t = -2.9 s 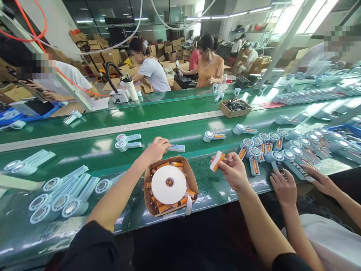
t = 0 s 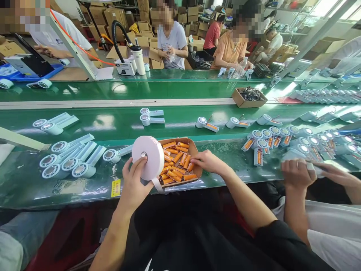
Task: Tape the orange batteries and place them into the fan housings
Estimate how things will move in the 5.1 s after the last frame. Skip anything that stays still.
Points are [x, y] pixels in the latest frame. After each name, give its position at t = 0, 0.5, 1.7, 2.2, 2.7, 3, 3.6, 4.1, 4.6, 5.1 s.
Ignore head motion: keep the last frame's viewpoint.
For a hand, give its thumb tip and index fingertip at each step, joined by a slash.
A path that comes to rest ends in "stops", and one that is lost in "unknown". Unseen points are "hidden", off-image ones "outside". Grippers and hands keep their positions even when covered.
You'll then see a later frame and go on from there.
white tape roll: [148, 157] [155, 156] [166, 157] [172, 153] [173, 159] [174, 155] [172, 159] stops
orange battery: [191, 166] [191, 163] [206, 157] [211, 156] [219, 150] [256, 138] [261, 136] [199, 119] [195, 125] [214, 127]
light blue fan housing: [151, 120] [151, 120] [151, 120] [151, 120] [151, 120] [151, 120] [187, 120] [190, 122] [191, 123] [208, 124]
left hand: [152, 175]/[147, 159] [156, 175]/[154, 158] [166, 172]/[173, 159] [168, 167]/[181, 156] [187, 174]/[181, 160] [174, 159]/[173, 150] [180, 129]/[181, 126] [186, 128]/[185, 125] [193, 125]/[190, 122] [169, 173]/[178, 160]
right hand: [192, 161]/[188, 164] [190, 166]/[185, 158] [190, 164]/[188, 151] [196, 157]/[195, 147] [211, 148]/[216, 141] [247, 138]/[253, 134] [246, 143]/[250, 139] [191, 124]/[189, 119] [189, 132]/[188, 129] [210, 146]/[206, 147]

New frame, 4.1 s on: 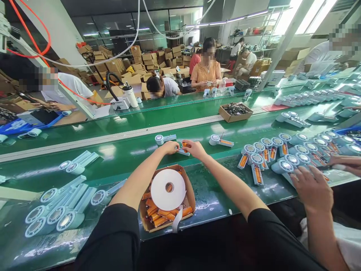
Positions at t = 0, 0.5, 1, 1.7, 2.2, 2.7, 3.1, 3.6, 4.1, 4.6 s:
white tape roll: [168, 189] [168, 189] [168, 188] [117, 196] [140, 194] [157, 198] [153, 196] [168, 206] [161, 202] [161, 203]
orange battery: [185, 146] [184, 151] [193, 159] stops
orange battery: hidden hidden hidden [172, 190] [181, 168] [183, 182] [174, 190] [198, 174] [180, 199] [178, 212]
light blue fan housing: [178, 150] [178, 150] [187, 156] stops
left hand: [179, 152]/[178, 149] [185, 148]/[183, 145] [163, 210]/[171, 192] [129, 213]/[117, 199] [141, 216]/[138, 199] [147, 220]/[157, 203] [144, 219]/[155, 199] [172, 223]/[169, 207] [174, 203]/[174, 194] [169, 202]/[168, 201]
right hand: [183, 149]/[180, 143] [183, 155]/[181, 152] [203, 171]/[199, 172] [168, 201]/[167, 199] [177, 166]/[176, 159] [180, 187]/[183, 176] [172, 201]/[172, 184] [198, 174]/[197, 169] [178, 207]/[169, 192] [178, 224]/[168, 203]

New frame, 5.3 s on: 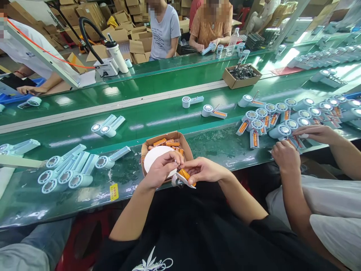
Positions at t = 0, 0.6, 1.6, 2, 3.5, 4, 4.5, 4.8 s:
orange battery: [186, 177] [189, 177] [192, 176] [196, 178] [185, 119] stops
light blue fan housing: [192, 101] [192, 101] [192, 101] [192, 101] [176, 125] [180, 125] [182, 123] [183, 122]
left hand: [178, 164]/[177, 166] [175, 164]/[172, 167] [179, 173]/[178, 175] [177, 164]/[175, 165] [181, 125]/[179, 124] [185, 121]/[184, 120] [188, 120]/[186, 119] [190, 119]/[188, 117]
right hand: [191, 188]/[175, 172] [196, 190]/[180, 171] [195, 180]/[177, 167] [200, 185]/[183, 169] [182, 123]/[181, 117] [185, 128]/[182, 124] stops

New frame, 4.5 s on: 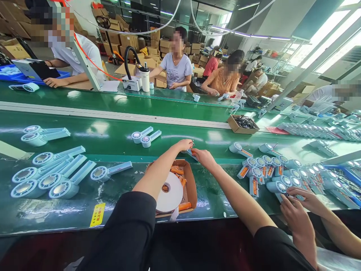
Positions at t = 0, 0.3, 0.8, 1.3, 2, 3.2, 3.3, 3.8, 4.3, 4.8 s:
white tape roll: [166, 190] [166, 190] [166, 190] [166, 190] [166, 190] [158, 182] [155, 177] [135, 178] [146, 181] [155, 187]
orange battery: [193, 154] [193, 152] [199, 153] [199, 153] [203, 155] [222, 158] stops
orange battery: hidden hidden hidden hidden hidden hidden hidden hidden [179, 178] [188, 182]
light blue fan housing: [189, 151] [190, 150] [194, 152] [196, 152] [199, 153] [217, 153] stops
left hand: [194, 149]/[192, 147] [195, 148]/[194, 146] [199, 149]/[197, 147] [201, 149]/[199, 147] [205, 150]/[203, 148] [156, 203]/[158, 181] [151, 194]/[154, 179] [146, 197]/[137, 182] [145, 200]/[146, 185] [143, 205]/[156, 191]
right hand: [193, 155]/[189, 152] [191, 153]/[188, 154] [198, 152]/[194, 151] [195, 153]/[193, 153] [200, 158]/[198, 156] [190, 197]/[179, 193] [174, 230]/[172, 234] [176, 173]/[176, 171] [178, 180]/[175, 173] [182, 185]/[180, 169]

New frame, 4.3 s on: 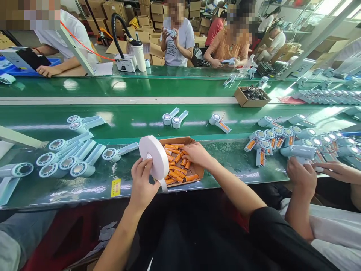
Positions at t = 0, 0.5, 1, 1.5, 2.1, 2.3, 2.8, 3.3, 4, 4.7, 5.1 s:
white tape roll: [153, 157] [162, 162] [165, 163] [173, 169] [190, 158] [201, 182] [176, 156] stops
orange battery: [185, 154] [195, 154] [192, 160] [203, 147] [233, 139] [253, 124] [249, 134] [260, 129] [213, 125] [217, 120] [219, 118]
light blue fan housing: [179, 119] [179, 119] [179, 119] [179, 119] [179, 119] [179, 119] [179, 119] [214, 120] [214, 120] [217, 114] [217, 115]
light blue fan housing: [170, 116] [170, 116] [170, 116] [170, 116] [170, 116] [170, 116] [170, 116] [170, 116] [170, 116] [183, 104] [122, 174]
left hand: [155, 174]/[154, 160] [153, 177]/[164, 165] [151, 177]/[168, 166] [179, 183]/[179, 170] [191, 174]/[194, 160] [187, 186]/[200, 181] [195, 136]/[193, 131] [195, 131]/[197, 131] [209, 126]/[206, 125] [179, 118]/[178, 116] [123, 184]/[122, 178]
right hand: [184, 156]/[181, 150] [188, 156]/[185, 143] [187, 162]/[178, 151] [207, 145]/[209, 135] [221, 144]/[225, 137] [243, 131]/[249, 128] [237, 140]/[238, 145] [249, 136]/[252, 132] [207, 132]/[204, 129] [213, 121]/[213, 121] [216, 120]/[217, 118]

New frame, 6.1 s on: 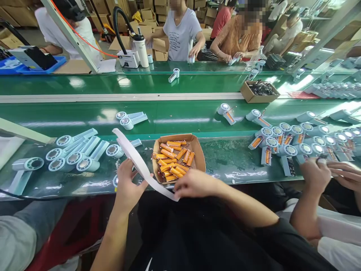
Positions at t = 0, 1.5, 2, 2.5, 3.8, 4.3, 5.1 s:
white tape roll: [131, 153] [153, 160] [158, 159] [161, 159] [174, 159] stops
orange battery: hidden [187, 162] [185, 156] [197, 149] [220, 135] [182, 123] [176, 128]
light blue fan housing: [133, 121] [133, 121] [133, 121] [133, 121] [158, 119] [167, 127] [171, 126]
left hand: [149, 173]/[140, 158] [157, 178]/[155, 163] [160, 178]/[159, 163] [156, 175]/[164, 163] [167, 125]/[165, 128] [167, 126]/[167, 128] [177, 120]/[174, 119]
right hand: [172, 191]/[174, 192] [187, 162]/[189, 162] [186, 161]/[185, 162] [198, 151]/[192, 142] [218, 139]/[223, 129] [180, 122]/[181, 119] [174, 131]/[170, 129]

